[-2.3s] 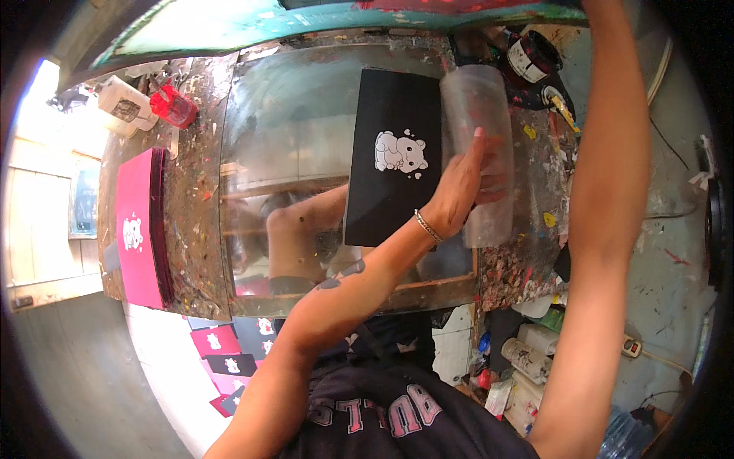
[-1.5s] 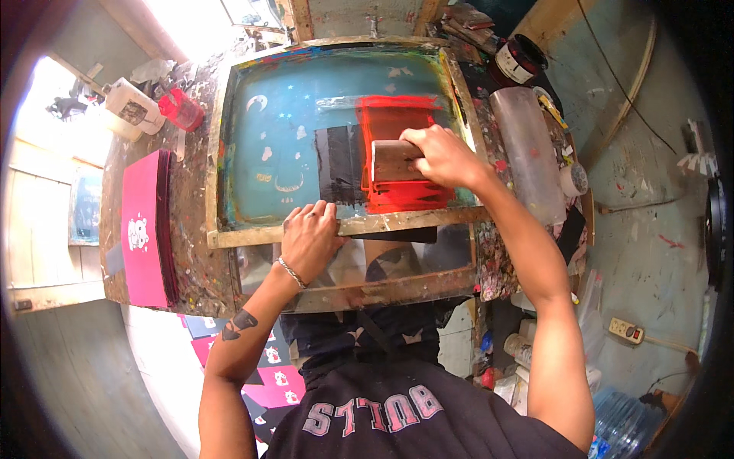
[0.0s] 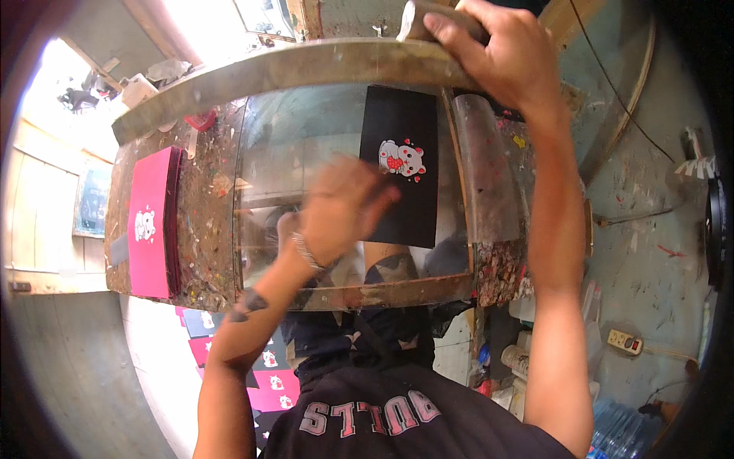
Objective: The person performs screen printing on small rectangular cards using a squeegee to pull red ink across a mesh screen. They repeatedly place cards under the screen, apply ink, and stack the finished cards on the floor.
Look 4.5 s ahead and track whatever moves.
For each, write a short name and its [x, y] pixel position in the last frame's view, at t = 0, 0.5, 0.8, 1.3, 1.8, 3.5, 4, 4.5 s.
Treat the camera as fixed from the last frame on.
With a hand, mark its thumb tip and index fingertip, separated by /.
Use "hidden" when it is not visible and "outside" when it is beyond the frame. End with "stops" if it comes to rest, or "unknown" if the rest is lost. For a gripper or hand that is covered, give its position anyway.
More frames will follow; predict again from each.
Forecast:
wooden screen printing frame: [321, 69] [366, 42] [356, 47] [342, 55] [356, 52] hidden hidden [332, 45]
wooden squeegee: [442, 23] outside hidden hidden hidden hidden hidden hidden
clear plastic film: [487, 166] [487, 166] [487, 166] [487, 166] [487, 166] [487, 166] [487, 166] [459, 163]
black hamster card: [400, 164] [335, 264] [290, 323] [271, 413] [274, 442] stops
left hand: [396, 211]/[382, 170] [286, 316]/[284, 320] [256, 367]/[261, 375] [296, 435]/[297, 435] [309, 442]/[309, 443] [360, 241]/[359, 188] [362, 242]/[360, 188] [473, 178]/[459, 167]
right hand: [434, 29]/[470, 32] outside unknown

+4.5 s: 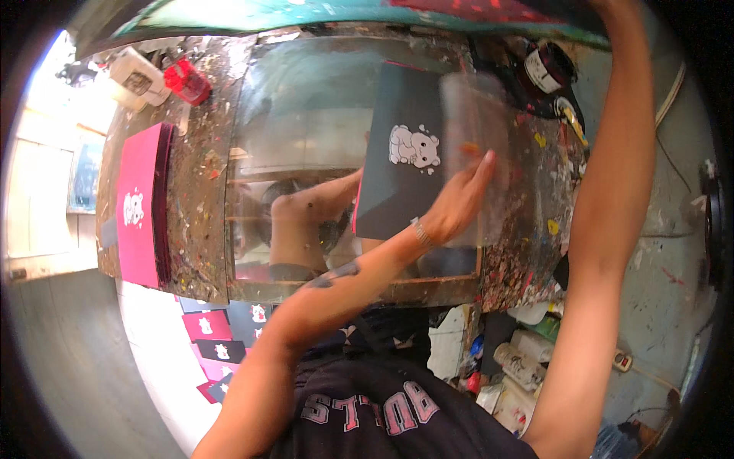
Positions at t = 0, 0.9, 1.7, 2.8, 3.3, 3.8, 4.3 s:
wooden screen printing frame: [344, 11] [353, 124] [356, 129] hidden hidden outside outside
wooden squeegee: hidden [416, 186] [417, 166] hidden hidden hidden hidden
clear plastic film: [476, 155] [419, 161] stops
gray hamster card: [407, 149] [407, 149] hidden [347, 232] [269, 321] [232, 348] [213, 307]
left hand: [496, 181]/[479, 163] [347, 233]/[339, 207] [344, 242]/[334, 220] [287, 303]/[274, 286] [239, 356]/[241, 350] [248, 358]/[248, 361] [236, 315]/[234, 314]

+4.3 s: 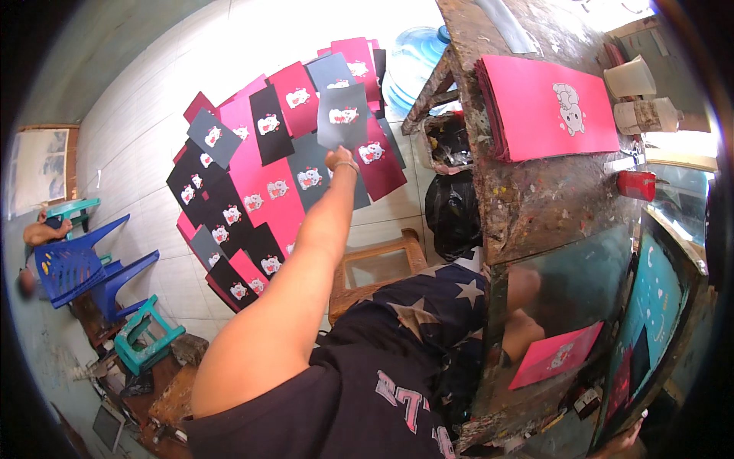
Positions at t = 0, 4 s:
wooden screen printing frame: [648, 327] [642, 363]
clear plastic film: [559, 359] [562, 377]
left hand: [336, 146]/[334, 142] [552, 396]/[553, 383]
right hand: [638, 427]/[639, 419] [657, 411]/[643, 417]

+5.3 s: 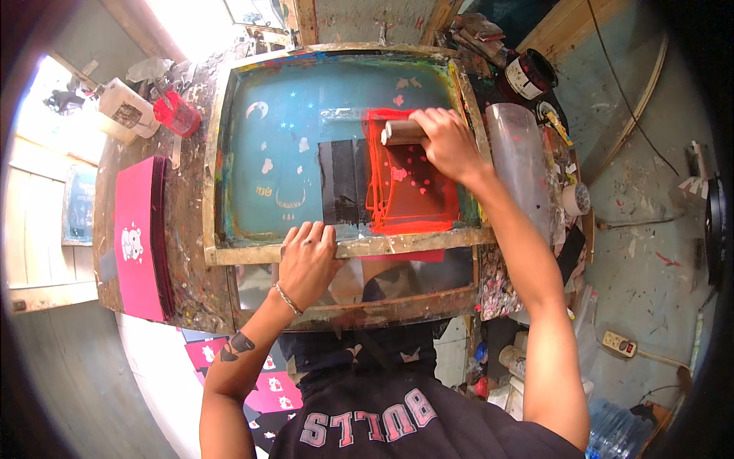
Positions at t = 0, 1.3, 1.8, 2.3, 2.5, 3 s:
wooden screen printing frame: [344, 149] [325, 53] [376, 4] outside stops
pink hamster card: [404, 255] [384, 189] [339, 263] [262, 369] [237, 356] [262, 337]
left hand: [338, 263]/[330, 241] [365, 279]/[368, 242] [296, 326]/[302, 322] [264, 402]/[265, 401] [252, 380]/[253, 382] [300, 329]/[304, 325]
right hand: [432, 133]/[415, 118] outside unknown

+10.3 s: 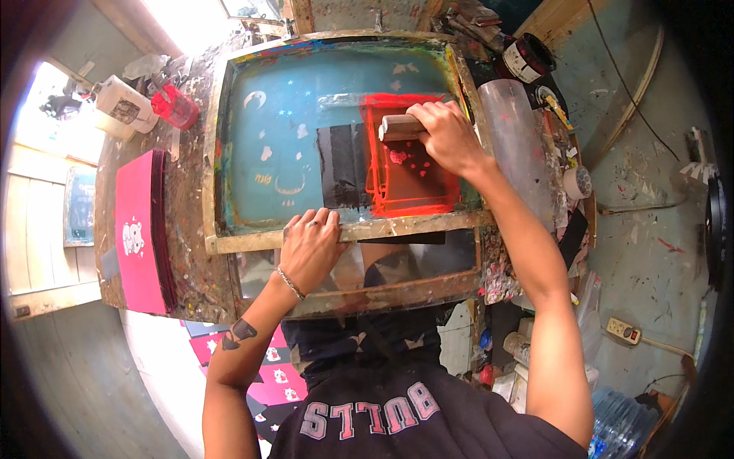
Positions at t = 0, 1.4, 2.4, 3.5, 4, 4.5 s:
wooden screen printing frame: [344, 140] [345, 136] [345, 137] [334, 31] outside outside
wooden squeegee: [406, 127] [412, 132] [400, 107] hidden hidden hidden
black hamster card: [404, 238] [404, 238] [404, 238] [362, 210] [297, 292] [240, 369]
left hand: [343, 246]/[331, 225] [344, 244]/[332, 228] [340, 246]/[330, 227] [329, 294]/[316, 260] [262, 341]/[268, 348] [258, 392]/[262, 396]
right hand: [427, 130]/[413, 120] [434, 130]/[417, 118] [421, 109]/[407, 98] outside unknown

